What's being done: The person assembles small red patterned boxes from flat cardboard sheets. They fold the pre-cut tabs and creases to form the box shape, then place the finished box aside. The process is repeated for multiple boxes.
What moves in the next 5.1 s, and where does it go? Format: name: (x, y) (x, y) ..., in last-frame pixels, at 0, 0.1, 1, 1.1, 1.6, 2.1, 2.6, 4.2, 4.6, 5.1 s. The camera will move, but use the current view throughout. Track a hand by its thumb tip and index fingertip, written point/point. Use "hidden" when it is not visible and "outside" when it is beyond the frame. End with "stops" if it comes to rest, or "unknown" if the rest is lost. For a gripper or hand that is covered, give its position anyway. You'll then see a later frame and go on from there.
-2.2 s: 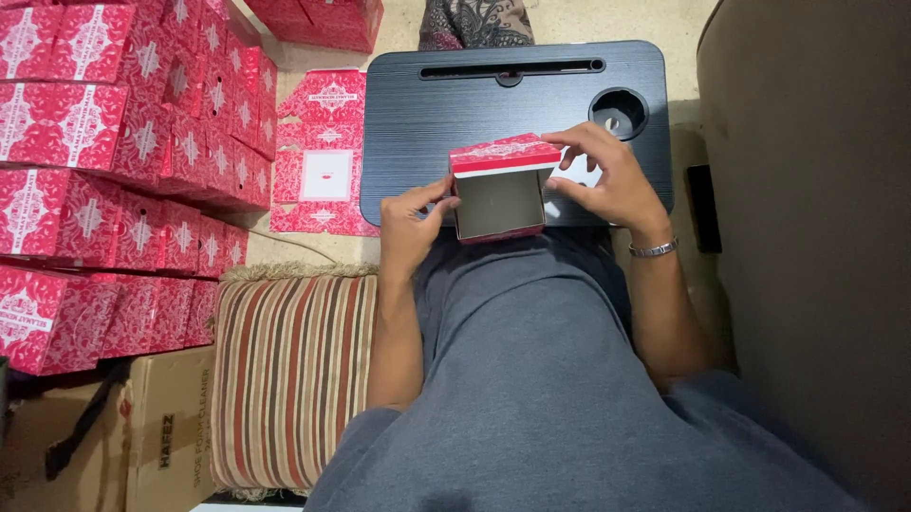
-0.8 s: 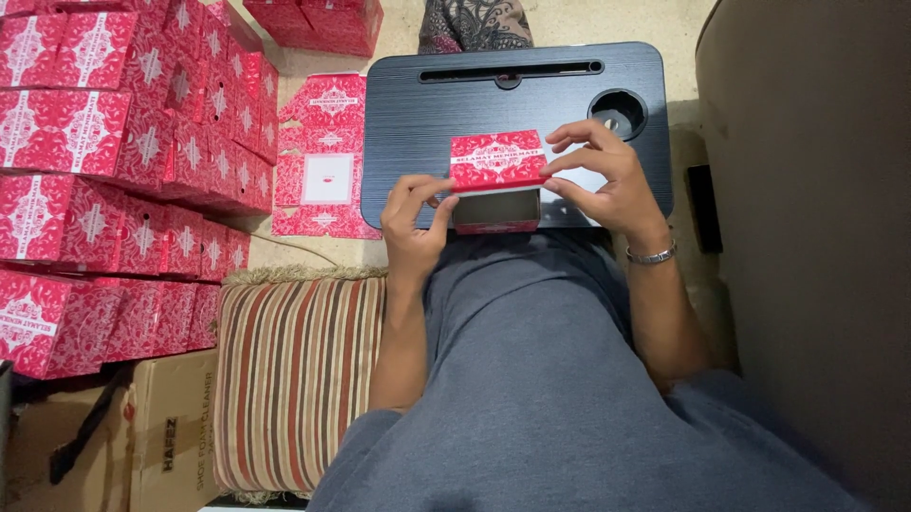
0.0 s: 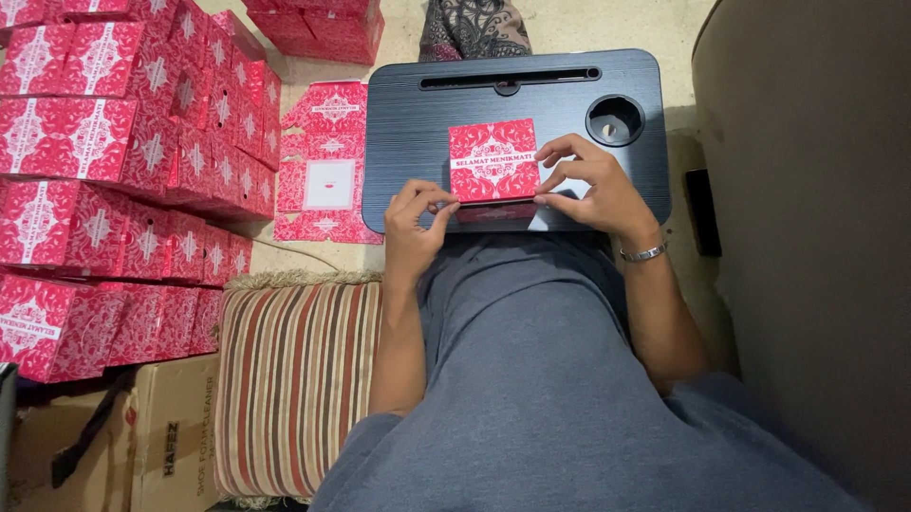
red patterned assembled box: (492, 171) (493, 172) (493, 170) (493, 170) (493, 170) (493, 170) (496, 152) hidden hidden hidden
left hand: (459, 202)/(457, 200) (459, 203)/(457, 201) (461, 207)/(459, 206) (462, 209)/(459, 206) (461, 209)/(459, 207) (458, 202)/(442, 173) (462, 208)/(457, 179) outside outside (329, 46)/(317, 44)
right hand: (536, 196)/(542, 193) (535, 197)/(540, 194) (535, 199)/(541, 197) (535, 199)/(541, 197) (535, 200)/(541, 198) (533, 188)/(534, 158) (530, 192)/(533, 130) (506, 119)/(491, 99) (509, 124)/(494, 107) (507, 116)/(491, 105)

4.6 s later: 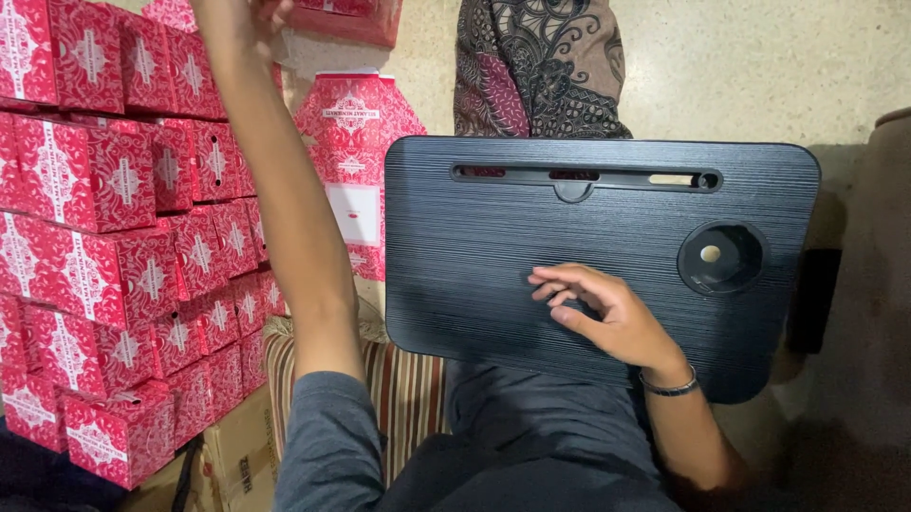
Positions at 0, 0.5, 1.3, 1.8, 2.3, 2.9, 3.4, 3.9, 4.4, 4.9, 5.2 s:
flat red patterned cardboard box sheet: (353, 174) (353, 174) (353, 174) (353, 174) (341, 177) (329, 184) (213, 248) (432, 285) (536, 295) (544, 310) (556, 327)
left hand: outside (322, 94)/(306, 90) (394, 186)/(345, 166) (393, 182)/(363, 161) (366, 192)/(365, 155) (311, 203)/(305, 198) (191, 330)/(213, 343) (346, 328)/(345, 316) (468, 295)/(475, 289) (483, 313)/(480, 323) (450, 368)/(472, 312)
right hand: (551, 312)/(535, 271) (549, 308)/(531, 271) (543, 308)/(523, 264) (537, 317)/(519, 275) (539, 325)/(520, 283) (543, 332)/(522, 290) (543, 343)/(524, 299) (609, 400)/(574, 316) (611, 399)/(611, 344) (598, 358)/(630, 303) (523, 278)/(520, 184)

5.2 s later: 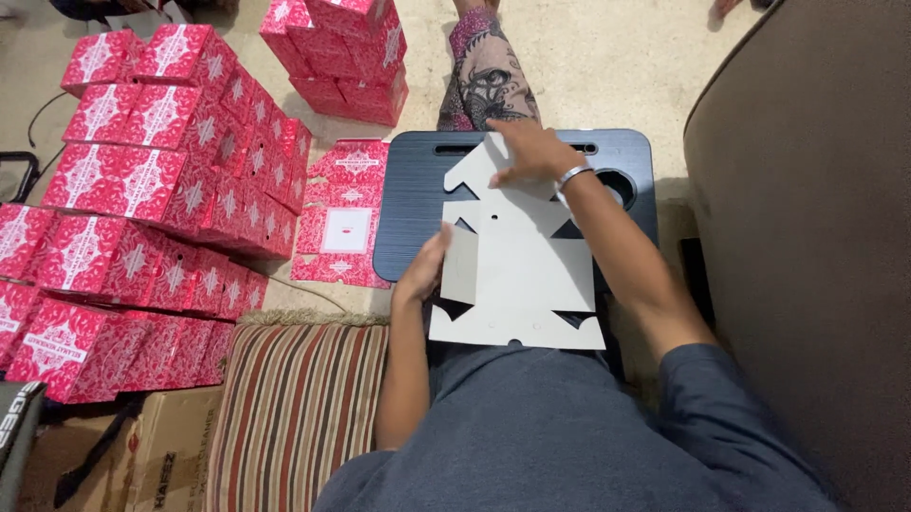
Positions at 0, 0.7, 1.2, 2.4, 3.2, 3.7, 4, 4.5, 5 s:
flat red patterned cardboard box sheet: (515, 245) (515, 243) (514, 256) (511, 259) (505, 260) (510, 253) (507, 255) (502, 243) (500, 244)
left hand: (438, 224)/(453, 226) (462, 247)/(456, 240) (459, 247)/(453, 237) (473, 236)/(479, 202) (482, 226)/(469, 193) (492, 273)/(488, 226) (461, 224)/(481, 217) (474, 262)/(490, 253) (487, 290)/(496, 282)
right hand: (489, 186)/(485, 123) (490, 167)/(485, 129) (496, 205)/(493, 199) (455, 236)/(466, 192) (511, 212)/(532, 173) (543, 263)/(535, 242) (513, 339)/(495, 298) (508, 301)/(497, 281) (475, 249)/(467, 218)

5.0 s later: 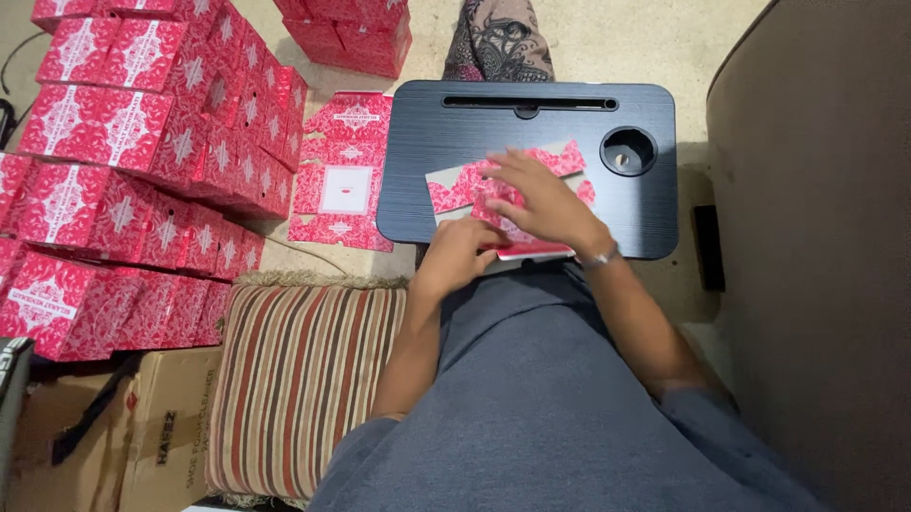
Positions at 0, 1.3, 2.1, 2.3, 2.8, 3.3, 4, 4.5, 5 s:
flat red patterned cardboard box sheet: (512, 206) (521, 206) (526, 208) (528, 208) (521, 194) (506, 159) (503, 161) (488, 148) (481, 147)
left hand: (496, 255)/(505, 247) (485, 190)/(477, 161) (451, 217)/(470, 168) (462, 210)/(471, 172) (438, 147)/(437, 140) (486, 213)/(476, 167) (493, 227)/(500, 221) (484, 210)/(472, 204) (491, 205)/(492, 174)
right hand: (486, 211)/(478, 177) (500, 181)/(508, 134) (598, 181)/(597, 116) (595, 174)/(599, 121) (609, 145)/(609, 125) (605, 145)/(603, 127) (607, 146)/(603, 129) (587, 155)/(585, 136) (544, 182)/(556, 145)

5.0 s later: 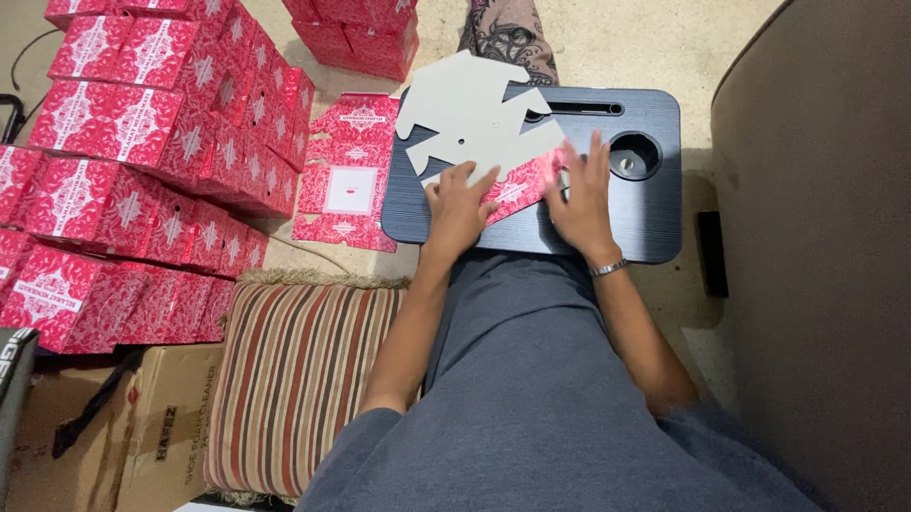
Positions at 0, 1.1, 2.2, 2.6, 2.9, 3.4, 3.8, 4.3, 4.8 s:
flat red patterned cardboard box sheet: (487, 148) (488, 149) (482, 144) (488, 137) (485, 133) (471, 139) stops
left hand: (495, 205)/(497, 175) (494, 212)/(499, 176) (489, 210)/(487, 218) (487, 228)/(494, 226) (510, 228)/(500, 203) (527, 194)/(527, 165) (529, 198)/(519, 164) (530, 203)/(521, 166) (523, 217)/(524, 172)
right hand: (549, 183)/(562, 146) (531, 193)/(539, 159) (547, 190)/(564, 209) (548, 186)/(566, 215) (545, 195)/(540, 179) (522, 226)/(524, 184) (517, 252)/(534, 209) (516, 246)/(541, 207) (510, 221)/(529, 180)

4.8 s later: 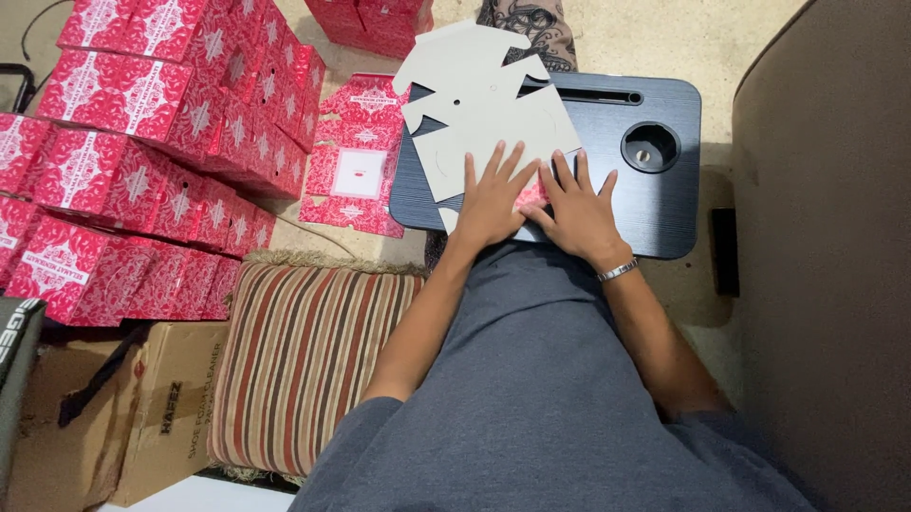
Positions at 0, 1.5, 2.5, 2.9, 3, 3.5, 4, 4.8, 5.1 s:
flat red patterned cardboard box sheet: (487, 125) (503, 163) (483, 160) (482, 160) (482, 159) (483, 160) (482, 160) (488, 171) (489, 175)
left hand: (535, 206)/(538, 160) (557, 263)/(557, 238) (536, 241)/(523, 166) (529, 239)/(521, 165) (529, 240)/(520, 165) (535, 240)/(519, 164) (536, 238)/(520, 163) (537, 245)/(524, 179) (539, 251)/(527, 188)
right hand: (522, 210)/(543, 169) (567, 219)/(616, 146) (531, 235)/(530, 208) (522, 221)/(533, 192) (521, 214)/(530, 186) (505, 177)/(520, 151) (512, 184)/(522, 157) (545, 209)/(573, 165) (545, 191)/(574, 145)

